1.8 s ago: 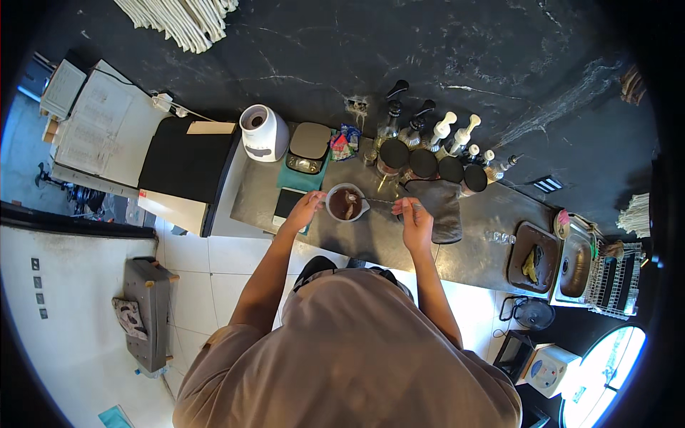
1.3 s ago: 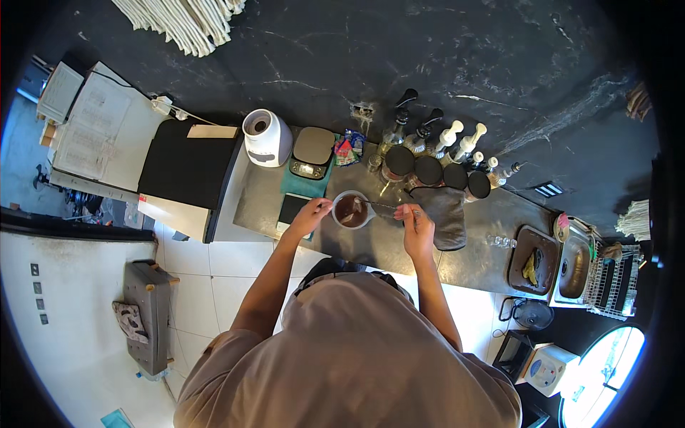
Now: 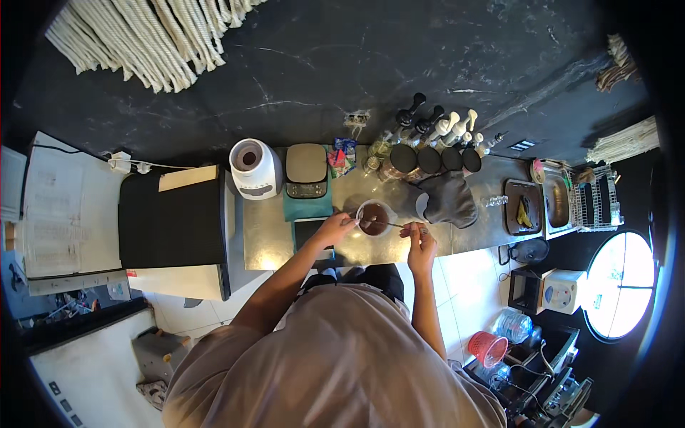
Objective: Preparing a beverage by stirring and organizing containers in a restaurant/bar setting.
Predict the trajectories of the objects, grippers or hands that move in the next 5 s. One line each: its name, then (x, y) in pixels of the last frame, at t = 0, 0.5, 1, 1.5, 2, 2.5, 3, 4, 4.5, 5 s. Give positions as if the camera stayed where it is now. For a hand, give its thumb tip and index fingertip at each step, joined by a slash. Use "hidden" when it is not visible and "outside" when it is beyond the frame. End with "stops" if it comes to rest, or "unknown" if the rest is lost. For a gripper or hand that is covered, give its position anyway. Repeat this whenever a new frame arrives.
long metal bar spoon: (394, 225) (394, 224) (395, 229) (395, 234) (398, 233) (406, 224) (402, 216) (398, 206) (401, 212) (405, 210)
left hand: (358, 223)/(350, 222) (362, 222)/(354, 222) (360, 222)/(353, 222) (358, 219)/(350, 222) (359, 219)/(351, 223) (352, 216)/(350, 216) (343, 220)/(345, 217) stops
right hand: (416, 224)/(408, 228) (417, 222)/(409, 226) (419, 229)/(410, 233) (420, 234)/(411, 238) (423, 232)/(414, 236) (426, 223)/(421, 227) (417, 209)/(412, 214) (417, 198)/(410, 202) (415, 209)/(410, 210) (419, 211)/(415, 212)

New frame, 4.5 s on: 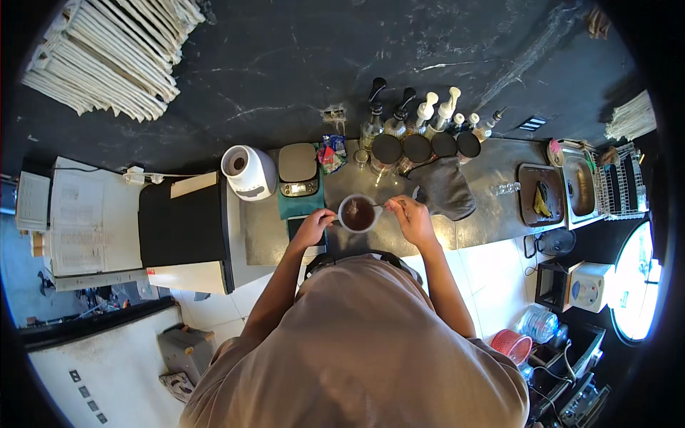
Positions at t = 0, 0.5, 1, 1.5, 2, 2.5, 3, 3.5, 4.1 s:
long metal bar spoon: (381, 207) (385, 204) (384, 212) (379, 208) (378, 208) (375, 208) (370, 207) (368, 207) (365, 211)
right hand: (394, 203)/(392, 204) (400, 205)/(397, 206) (397, 206)/(395, 208) (396, 201)/(392, 205) (396, 200)/(392, 204) (387, 203)/(385, 204) (375, 208)/(375, 205) (373, 207)/(371, 205) (371, 211)/(367, 209)

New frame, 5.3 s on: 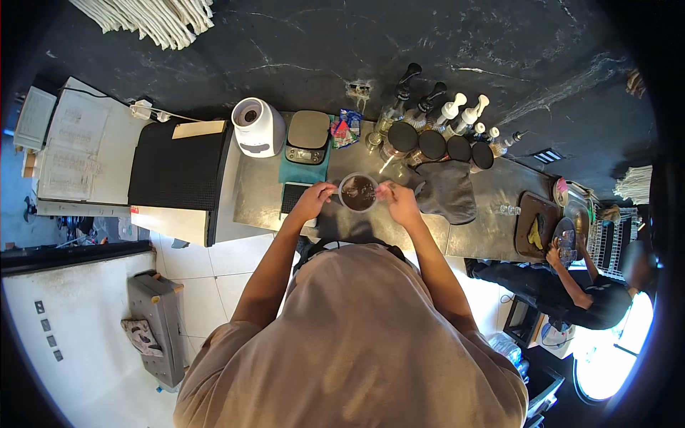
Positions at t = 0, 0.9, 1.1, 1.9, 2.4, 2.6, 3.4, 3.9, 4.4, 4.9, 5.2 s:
long metal bar spoon: (377, 190) (396, 187) (391, 191) (374, 189) (389, 195) (393, 197) (370, 197) (371, 187) (389, 191) (387, 196) (383, 199)
left hand: (332, 190)/(334, 189) (330, 189)/(333, 189) (331, 189)/(334, 188) (332, 189)/(333, 188) (332, 188)/(335, 189) (333, 188)/(335, 189) (332, 195)/(339, 187) (324, 209)/(324, 211) (323, 267)/(321, 277) (317, 262)/(318, 253) (320, 216)/(319, 201)
right hand: (385, 185)/(382, 186) (427, 184)/(416, 187) (415, 187)/(407, 191) (382, 189)/(378, 189) (407, 191)/(397, 193) (416, 194)/(404, 196) (375, 192)/(375, 193) (376, 187)/(376, 187) (409, 183)/(401, 181) (400, 192)/(393, 188) (399, 196)/(392, 192)

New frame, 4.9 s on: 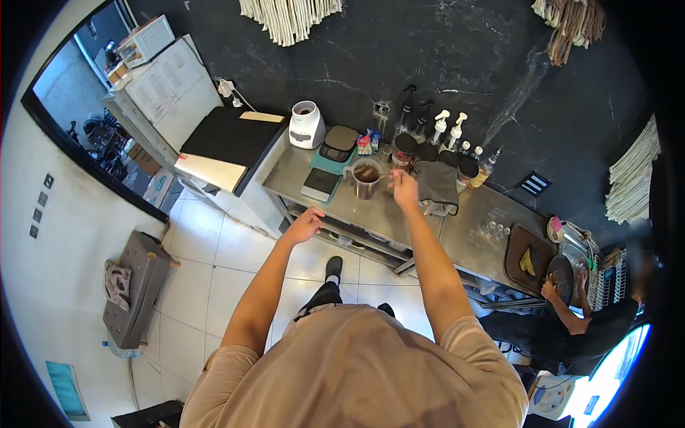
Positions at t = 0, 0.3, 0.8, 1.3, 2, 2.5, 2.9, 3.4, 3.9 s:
left hand: (319, 221)/(322, 215) (331, 189)/(334, 180) (347, 182)/(351, 178) stops

